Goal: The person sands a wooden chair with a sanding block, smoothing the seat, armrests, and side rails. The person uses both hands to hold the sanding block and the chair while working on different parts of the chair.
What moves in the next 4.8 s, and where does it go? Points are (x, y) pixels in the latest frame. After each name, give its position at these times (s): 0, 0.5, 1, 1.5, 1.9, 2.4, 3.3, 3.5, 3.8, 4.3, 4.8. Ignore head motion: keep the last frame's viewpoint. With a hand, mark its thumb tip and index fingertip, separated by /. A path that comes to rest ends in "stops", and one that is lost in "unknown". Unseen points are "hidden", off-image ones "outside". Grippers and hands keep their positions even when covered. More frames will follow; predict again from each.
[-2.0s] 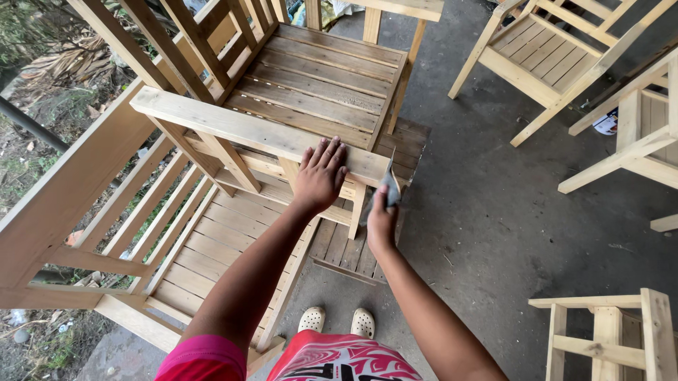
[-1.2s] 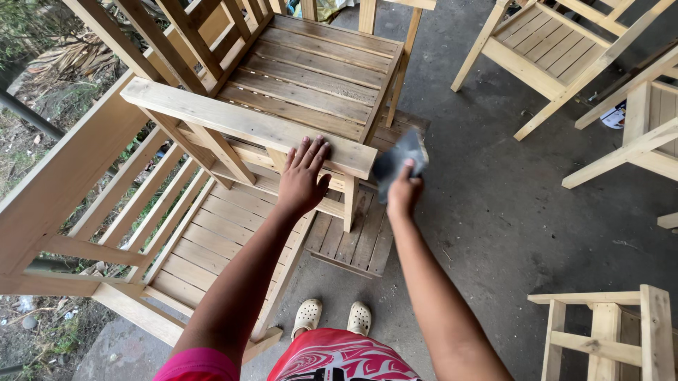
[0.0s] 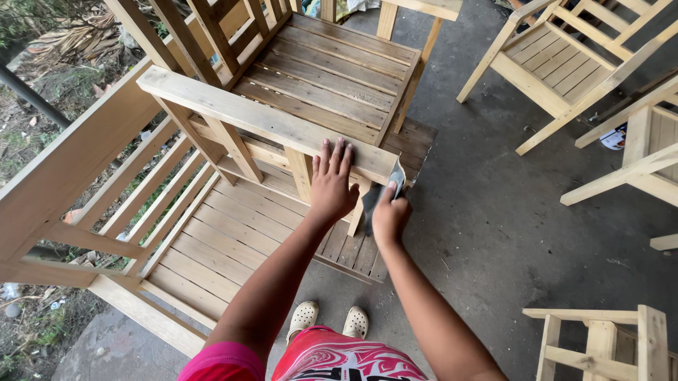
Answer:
dark gray sandpaper sheet: (388, 190) (382, 194) (225, 87) (300, 133) (298, 127) (244, 111) (216, 106) (288, 133) (198, 98) (197, 95) (220, 104)
left hand: (354, 188)/(348, 144) (355, 184)/(346, 151) (228, 101)/(242, 74) (289, 142)/(303, 121) (297, 133)/(309, 118) (267, 117)/(272, 105) (231, 108)/(238, 95) (291, 147)/(298, 124) (220, 103)/(223, 92) (222, 98)/(221, 92) (248, 114)/(247, 99)
right hand: (391, 181)/(384, 198) (395, 188)/(393, 213) (364, 154)/(375, 138) (374, 149)/(375, 152) (371, 148)/(376, 153) (370, 148)/(376, 153) (378, 152)/(379, 152) (380, 155)/(381, 153) (381, 155)/(383, 156) (334, 118)/(335, 128) (322, 121)/(330, 127)

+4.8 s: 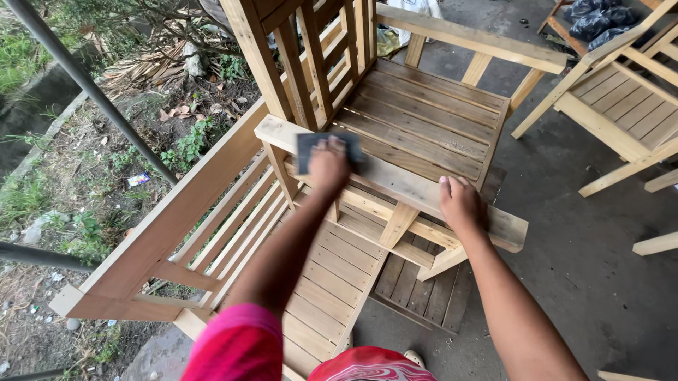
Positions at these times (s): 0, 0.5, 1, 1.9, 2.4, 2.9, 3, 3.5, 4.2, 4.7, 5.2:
dark gray sandpaper sheet: (328, 152) (373, 171) (390, 178) (383, 187) (342, 168) (321, 158) (270, 139) (281, 137) (412, 187) (422, 190) (437, 199)
left hand: (355, 164)/(354, 148) (373, 175)/(374, 162) (386, 184)/(395, 170) (379, 204)/(398, 185) (338, 190)/(352, 167) (318, 172)/(332, 145) (284, 149)/(285, 127) (292, 147)/(298, 130) (419, 205)/(429, 180) (428, 193)/(426, 175) (444, 209)/(450, 189)
right hand: (444, 179)/(446, 184) (447, 178)/(448, 187) (448, 178)/(448, 187) (451, 180)/(445, 185) (451, 182)/(445, 186) (449, 183)/(445, 185) (448, 183)/(445, 186) (449, 181)/(445, 185) (536, 209)/(510, 211) (537, 209)/(509, 210) (537, 207)/(504, 207)

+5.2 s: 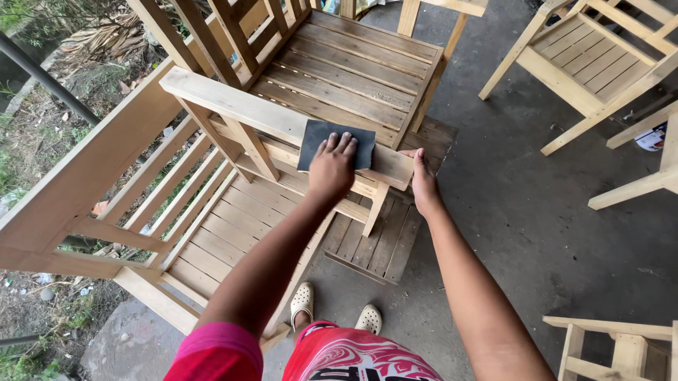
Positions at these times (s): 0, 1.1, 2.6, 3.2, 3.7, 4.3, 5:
dark gray sandpaper sheet: (337, 146) (372, 154) (400, 159) (393, 181) (395, 180) (397, 164) (391, 178)
left hand: (343, 155)/(349, 136) (374, 168)/(387, 151) (411, 182)/(414, 157) (408, 191)/(418, 164) (408, 195)/(417, 169) (405, 184)/(412, 159) (404, 189)/(414, 165)
right hand: (422, 146)/(399, 150) (438, 156)/(405, 153) (440, 187)/(405, 172) (443, 197)/(406, 179) (437, 199)/(409, 185) (434, 198)/(405, 188) (446, 188)/(411, 185)

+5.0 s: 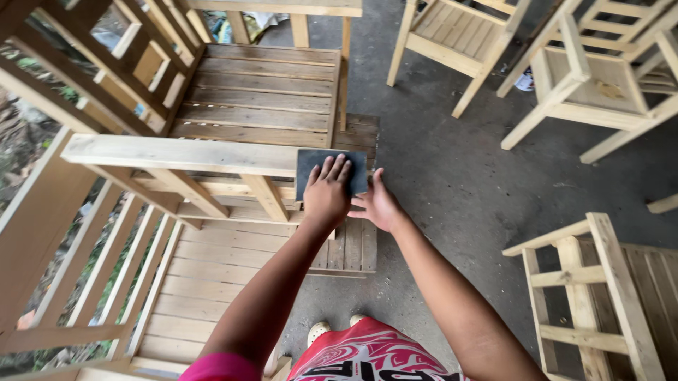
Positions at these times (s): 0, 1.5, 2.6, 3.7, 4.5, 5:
dark gray sandpaper sheet: (332, 174) (330, 171) (286, 169) (302, 158) (330, 175) (246, 166)
left hand: (347, 179)/(348, 155) (343, 176)/(340, 149) (304, 174)/(295, 147) (306, 168)/(306, 145) (338, 186)/(332, 154) (268, 182)/(226, 162)
right hand: (381, 166)/(352, 174) (373, 170)/(350, 176) (377, 152)/(352, 170) (369, 157)/(353, 172) (363, 148)/(350, 168) (333, 134)/(322, 144)

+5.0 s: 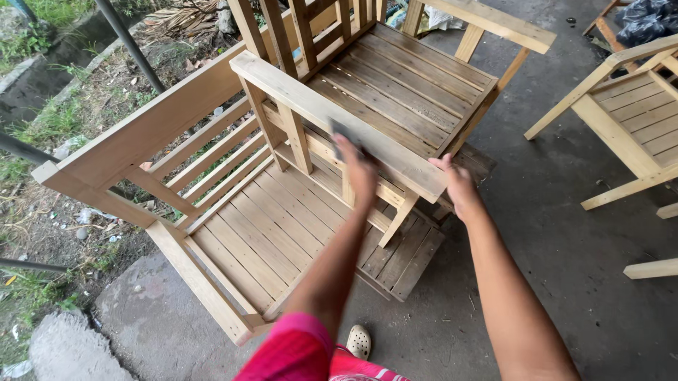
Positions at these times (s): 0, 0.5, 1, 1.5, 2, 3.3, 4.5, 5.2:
dark gray sandpaper sheet: (352, 143) (350, 140) (315, 115) (342, 143) (350, 143) (348, 140) (275, 100) (250, 77)
left hand: (362, 166)/(339, 131) (363, 156)/(335, 126) (334, 135)/(309, 109) (346, 156)/(327, 125) (355, 158)/(338, 132) (346, 146)/(329, 127) (288, 101)/(272, 94) (261, 78)/(246, 69)
right hand: (446, 155)/(429, 159) (439, 154)/(428, 161) (387, 134)/(400, 155) (362, 131)/(369, 127) (361, 128)/(367, 126) (363, 126)/(366, 126) (331, 108)/(338, 112) (284, 84)/(294, 85)

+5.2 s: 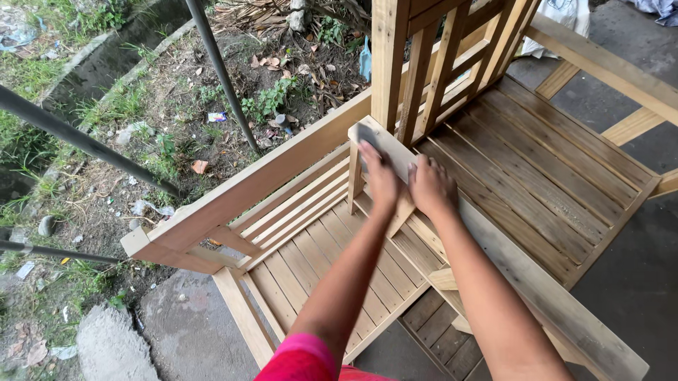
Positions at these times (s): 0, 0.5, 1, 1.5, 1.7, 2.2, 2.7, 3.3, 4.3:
dark gray sandpaper sheet: (367, 144) (339, 123) (345, 127) (355, 137) (340, 183) (346, 164) (347, 177) (354, 155) (350, 195)
left hand: (382, 148)/(362, 131) (360, 143)/(372, 150) (366, 144)/(347, 129) (363, 141)/(347, 126) (345, 181)/(340, 169) (362, 163)/(343, 142) (357, 177)/(347, 165) (355, 173)/(347, 156) (352, 198)/(346, 186)
right hand: (409, 161)/(419, 161) (411, 165)/(422, 166) (410, 163)/(420, 163) (409, 165)/(419, 160) (397, 186)/(397, 174) (360, 168)/(376, 154) (367, 188)/(382, 174) (368, 189)/(364, 178) (360, 203)/(368, 196)

